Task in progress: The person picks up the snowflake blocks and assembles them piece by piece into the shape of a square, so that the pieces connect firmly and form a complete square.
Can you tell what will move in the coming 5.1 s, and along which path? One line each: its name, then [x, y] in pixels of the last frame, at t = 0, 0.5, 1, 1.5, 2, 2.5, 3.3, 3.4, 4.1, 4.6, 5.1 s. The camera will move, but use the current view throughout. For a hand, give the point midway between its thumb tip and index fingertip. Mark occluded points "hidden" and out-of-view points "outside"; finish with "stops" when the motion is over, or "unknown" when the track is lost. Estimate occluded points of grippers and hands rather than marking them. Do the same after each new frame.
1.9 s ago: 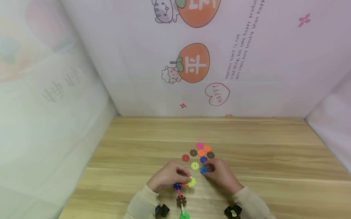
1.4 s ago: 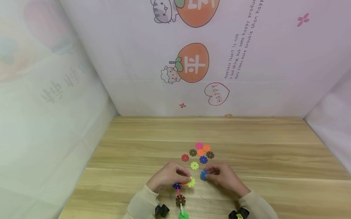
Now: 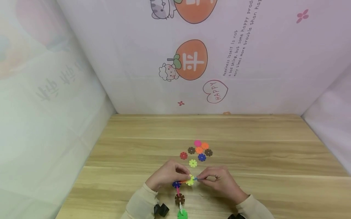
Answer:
yellow snowflake block: [193, 163] [193, 163] [193, 163] [193, 163] [192, 163] [196, 165] [205, 173] [205, 175] [204, 177] stops
right hand: [201, 181] [200, 182] [203, 177] [200, 166] [195, 163] [198, 165] [207, 174] [207, 175] [207, 177] stops

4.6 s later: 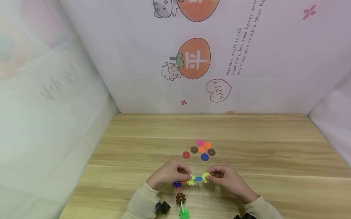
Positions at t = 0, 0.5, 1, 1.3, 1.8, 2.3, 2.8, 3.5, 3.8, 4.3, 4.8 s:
multicolored snowflake block chain: [177, 184] [178, 183] [178, 182] [179, 183] [177, 186] [175, 193] [176, 194] [176, 194] [176, 193] [184, 194] [184, 196]
light blue snowflake block: [199, 179] [199, 179] [198, 179] [199, 179] [196, 182] [191, 182] [184, 175] [183, 174] [183, 174] [184, 172] [186, 174]
yellow snowflake block: [206, 177] [205, 178] [204, 178] [205, 177] [201, 178] [197, 178] [188, 169] [185, 167] [185, 166] [185, 165] [187, 167]
brown snowflake block: [212, 152] [212, 152] [212, 152] [212, 152] [212, 152] [212, 152] [212, 152] [211, 151] [211, 151] [214, 159] [205, 164]
left hand: [196, 177] [197, 177] [197, 177] [197, 177] [200, 178] [199, 176] [190, 169] [189, 167] [189, 167] [188, 165] [191, 167]
right hand: [209, 177] [208, 178] [207, 178] [207, 177] [204, 176] [202, 174] [213, 163] [215, 152] [214, 151] [217, 160] [210, 166]

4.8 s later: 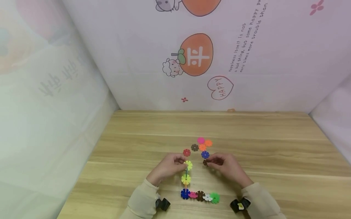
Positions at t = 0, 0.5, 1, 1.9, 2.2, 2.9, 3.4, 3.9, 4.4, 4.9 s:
brown snowflake block: [206, 162] [199, 165] [197, 167] [196, 168] [197, 167] [197, 167] [197, 167] [196, 166] [197, 167] [195, 169]
right hand: [211, 164] [204, 168] [202, 170] [201, 170] [200, 170] [204, 169] [214, 160] [208, 157] [210, 157] [211, 162]

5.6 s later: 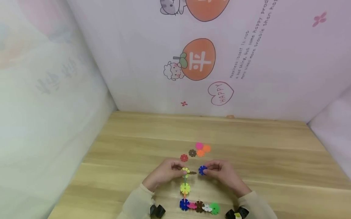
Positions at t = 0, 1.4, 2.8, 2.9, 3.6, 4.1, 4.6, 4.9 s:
right hand: [207, 170] [203, 171] [213, 163] [214, 162] [216, 156] [214, 153] [211, 146] [210, 147]

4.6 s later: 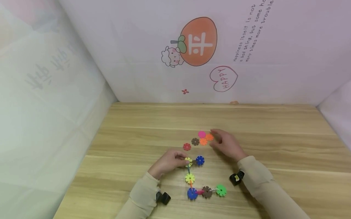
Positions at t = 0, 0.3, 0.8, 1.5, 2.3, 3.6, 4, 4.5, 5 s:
orange snowflake block: [210, 137] [209, 138] [214, 145] [212, 158] [209, 160] [209, 162] stops
right hand: [214, 136] [213, 137] [217, 148] [215, 161] [212, 163] [211, 165] [213, 165] [217, 156] [211, 146]

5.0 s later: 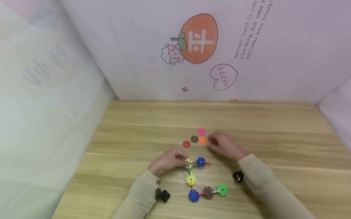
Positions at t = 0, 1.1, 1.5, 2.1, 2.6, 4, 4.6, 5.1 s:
orange snowflake block: [202, 140] [209, 145] [214, 154] [216, 162] stops
right hand: [211, 144] [213, 146] [218, 153] [220, 161] [219, 161] [217, 162] [217, 163] [219, 157]

